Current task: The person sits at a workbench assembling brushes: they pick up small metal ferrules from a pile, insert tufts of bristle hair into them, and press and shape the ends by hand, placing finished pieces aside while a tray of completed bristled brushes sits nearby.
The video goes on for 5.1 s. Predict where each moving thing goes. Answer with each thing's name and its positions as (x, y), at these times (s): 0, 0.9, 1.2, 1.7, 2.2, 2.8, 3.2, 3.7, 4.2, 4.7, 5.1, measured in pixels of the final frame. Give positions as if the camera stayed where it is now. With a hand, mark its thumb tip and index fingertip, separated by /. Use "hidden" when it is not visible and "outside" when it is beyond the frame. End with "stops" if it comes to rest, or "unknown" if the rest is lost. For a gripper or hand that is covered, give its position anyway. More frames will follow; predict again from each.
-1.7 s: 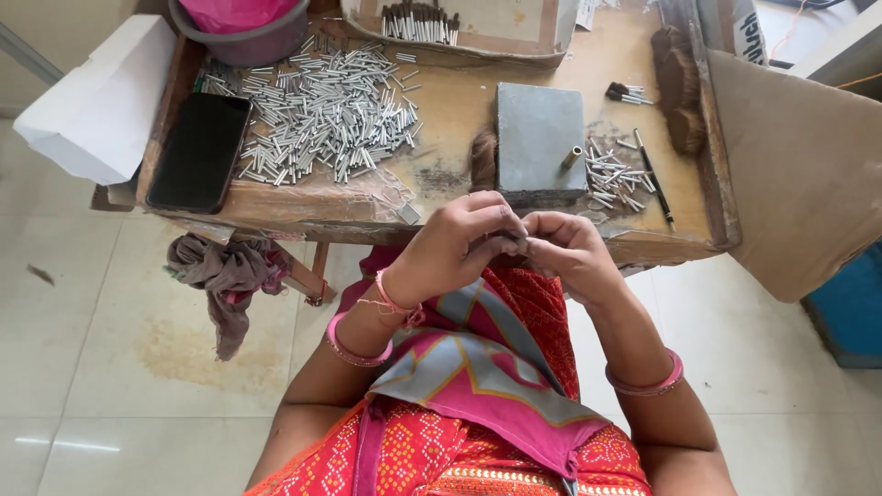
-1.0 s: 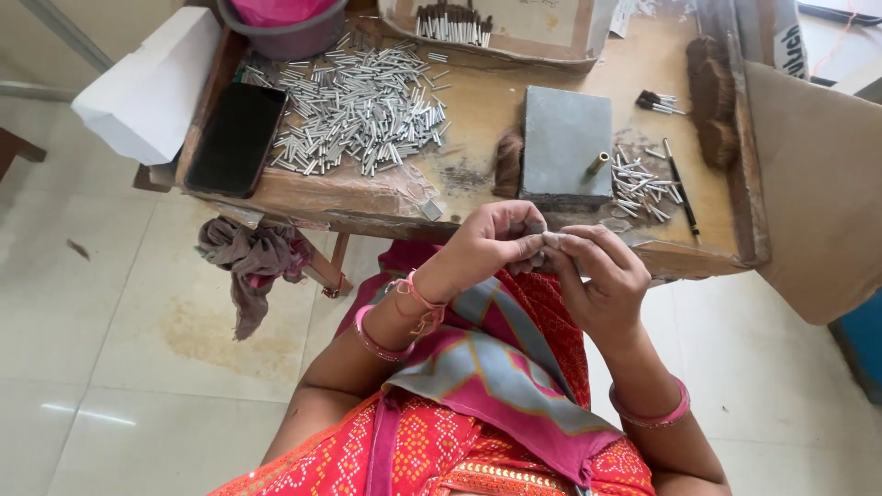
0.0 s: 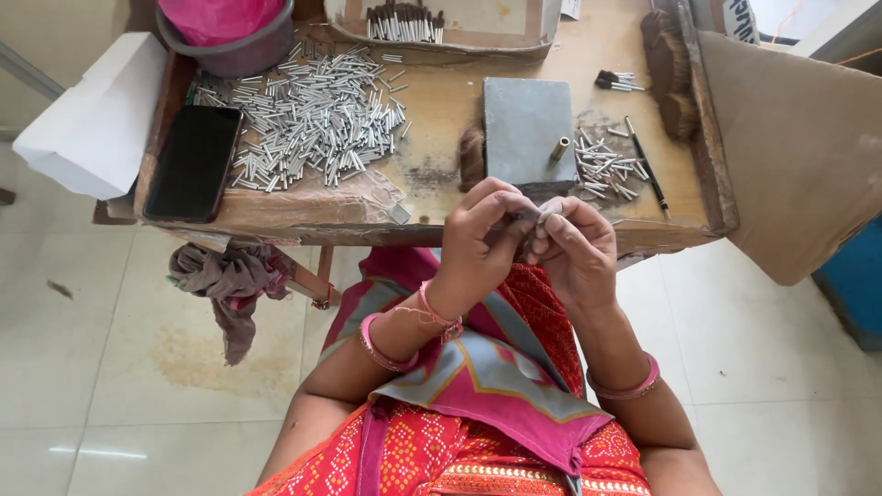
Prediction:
small silver ferrule: (535, 216) (548, 248) (553, 250) (555, 254) (563, 258) (568, 264) (574, 267) (576, 275) (579, 289) (576, 292) (572, 296)
tuft of brown bristles: (539, 225) (556, 244) hidden hidden hidden hidden hidden hidden hidden hidden hidden
left hand: (523, 222)/(529, 211) (540, 251)/(545, 249) (545, 254)/(537, 247) (550, 259)/(537, 252) (552, 257)/(544, 250) (561, 267)/(553, 262) (566, 273)/(555, 263) (575, 282)/(560, 274) (570, 291)/(558, 287) (569, 293)/(556, 289) (570, 300)/(552, 290)
right hand: (559, 217)/(550, 217) (580, 256)/(586, 241) (578, 255)/(577, 249) (568, 258)/(573, 251) (584, 264)/(590, 246) (579, 270)/(586, 254) (577, 268)/(592, 262) (578, 278)/(591, 273) (588, 286)/(602, 282) (578, 293)/(591, 289) (582, 314)/(585, 295)

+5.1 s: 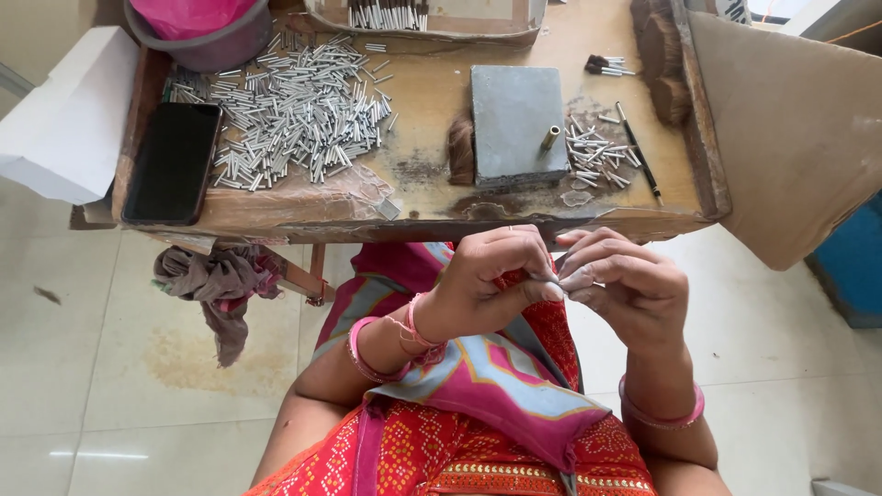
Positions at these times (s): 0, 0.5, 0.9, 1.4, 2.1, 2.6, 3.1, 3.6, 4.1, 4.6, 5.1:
tuft of brown bristles: hidden hidden hidden hidden hidden hidden (464, 216) (483, 216) (505, 216) (515, 212) (546, 178)
left hand: (558, 288)/(539, 279) (465, 128)/(455, 99) (466, 122)/(453, 121) (413, 65)/(440, 73) (434, 103)/(433, 112) (440, 149)/(438, 134) (442, 144)/(427, 126) (433, 76)/(443, 79) (495, 216)/(496, 211) (513, 210)/(515, 213) (543, 138)/(541, 122)
right hand: (570, 301)/(573, 283) (594, 160)/(597, 154) (517, 181)/(517, 174) (469, 141)/(459, 127) (449, 150)/(449, 142) (452, 146)/(451, 134) (466, 219)/(464, 208) (466, 213)/(464, 204) (521, 214)/(514, 208) (515, 225)/(528, 206) (549, 180)/(548, 177)

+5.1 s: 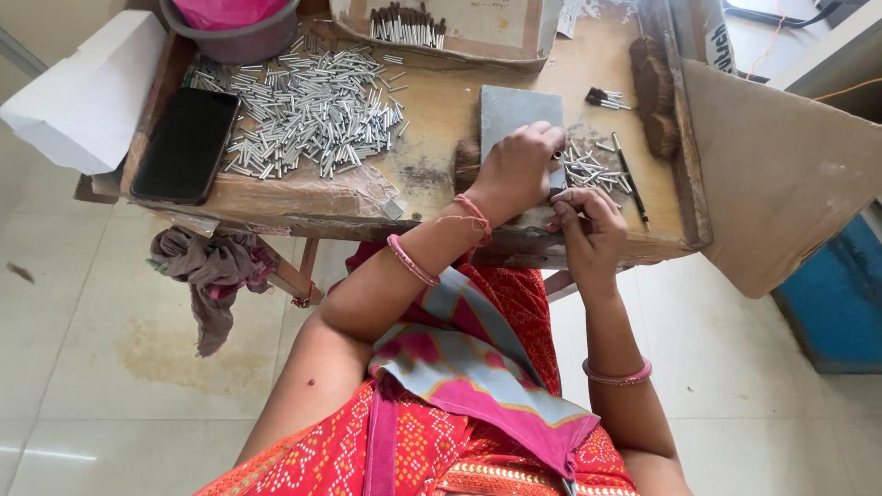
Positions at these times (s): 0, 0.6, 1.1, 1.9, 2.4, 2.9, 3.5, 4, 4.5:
small brass tube: (557, 154) (532, 169) (534, 165) (532, 168) (536, 168) stops
tuft of brown bristles: (557, 201) (547, 165) (545, 159) (544, 163) (562, 167) (550, 227) (450, 178) (470, 200) (525, 216)
left hand: (556, 165)/(555, 150) (539, 179)/(528, 167) (535, 178)/(529, 162) (535, 176)/(528, 161) (544, 187)/(545, 148) (529, 232)/(538, 219) (434, 180)/(434, 177) (471, 209)/(467, 204) (472, 215)/(473, 185)
right hand: (559, 203)/(558, 200) (553, 158)/(551, 157) (540, 175)/(547, 134) (551, 171)/(549, 140) (573, 155)/(571, 156) (567, 224)/(577, 209) (504, 204)/(507, 196) (484, 223)/(490, 187) (530, 220)/(531, 208)

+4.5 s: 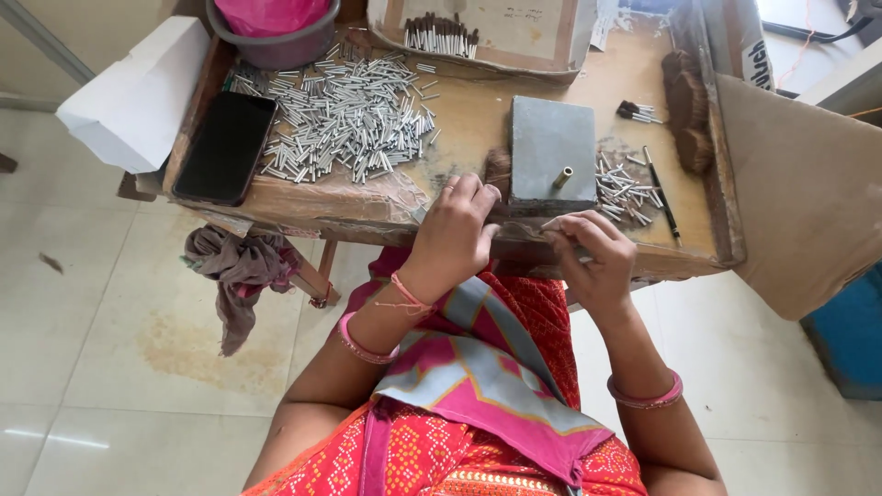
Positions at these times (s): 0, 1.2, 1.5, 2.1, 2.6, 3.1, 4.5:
small silver ferrule: hidden hidden (550, 250) (568, 267) (584, 282) stops
tuft of brown bristles: (547, 230) (557, 233) (552, 257) hidden hidden hidden hidden
left hand: (494, 228)/(496, 198) (466, 187)/(468, 179) (535, 241)/(546, 236) (559, 276)/(576, 264) (570, 295)/(583, 288) (571, 286)/(560, 279) (568, 288)/(560, 280)
right hand: (552, 234)/(553, 223) (560, 233)/(564, 228) (565, 257)/(560, 249) (583, 267)/(576, 264) (590, 304)/(586, 287) (602, 297)/(602, 289) (590, 301)/(608, 267)

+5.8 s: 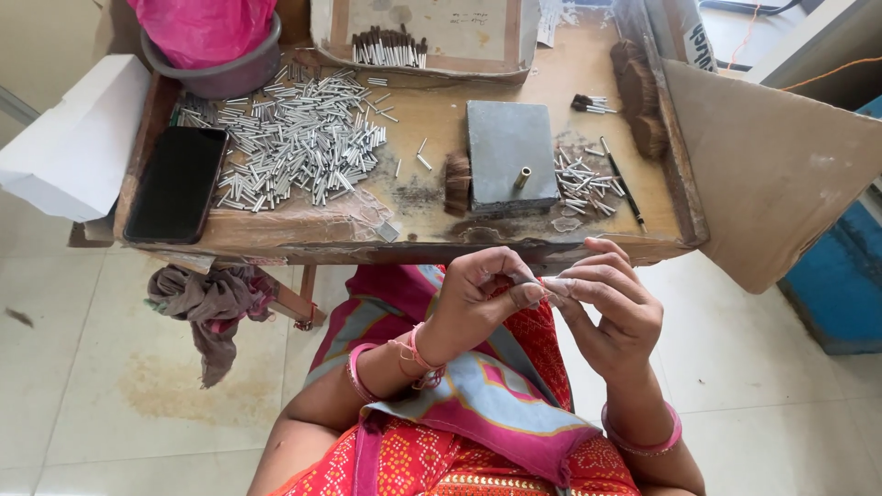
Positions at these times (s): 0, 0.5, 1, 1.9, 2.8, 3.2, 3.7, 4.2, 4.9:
small silver ferrule: (540, 284) (544, 282) (527, 264) (532, 289) (529, 273) (532, 267) (531, 265) (530, 263) (554, 250)
left hand: (537, 293)/(529, 293) (542, 293)/(531, 290) (521, 262)/(515, 269) (531, 305)/(520, 299) (527, 276)/(515, 280) (528, 269)/(518, 275) (526, 266)/(513, 272) (526, 265)/(513, 273) (500, 236)/(492, 242)
right hand: (545, 296)/(554, 284) (550, 295)/(557, 282) (534, 273)/(535, 257) (548, 305)/(550, 289) (538, 284)/(540, 272) (546, 278)/(544, 270) (546, 275)/(547, 270) (542, 269)/(541, 268) (564, 248)/(560, 237)

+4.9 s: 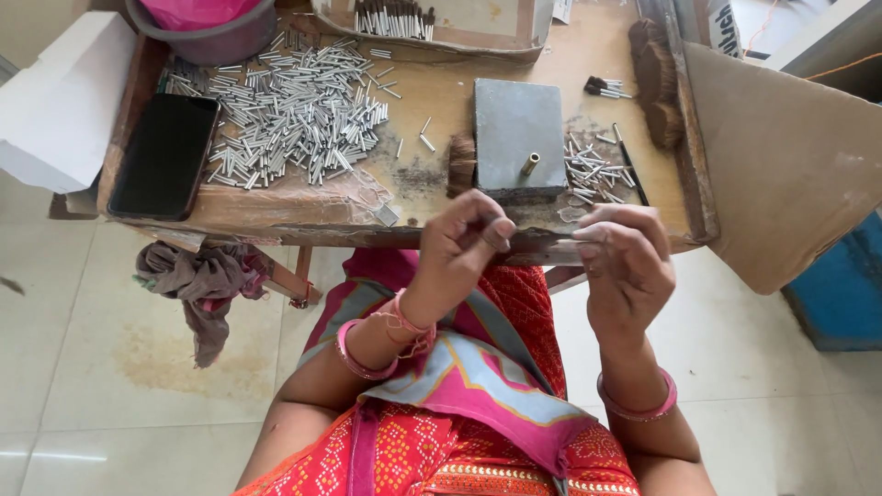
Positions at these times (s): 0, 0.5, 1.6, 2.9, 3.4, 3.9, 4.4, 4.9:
tuft of brown bristles: hidden hidden hidden (469, 224) (508, 248) (519, 237) (551, 184) (532, 155)
left hand: (510, 224)/(501, 230) (461, 205)/(463, 190) (436, 187)/(450, 162) (440, 185)/(438, 124) (497, 258)/(512, 242) (515, 245)/(513, 240) (528, 169)/(521, 149) (532, 171)/(523, 158)
right hand: (578, 241)/(575, 229) (516, 240)/(508, 224) (469, 190)/(469, 174) (476, 228)/(475, 218) (524, 253)/(511, 241) (511, 265)/(526, 229) (561, 164)/(556, 160) (545, 152)/(541, 142)

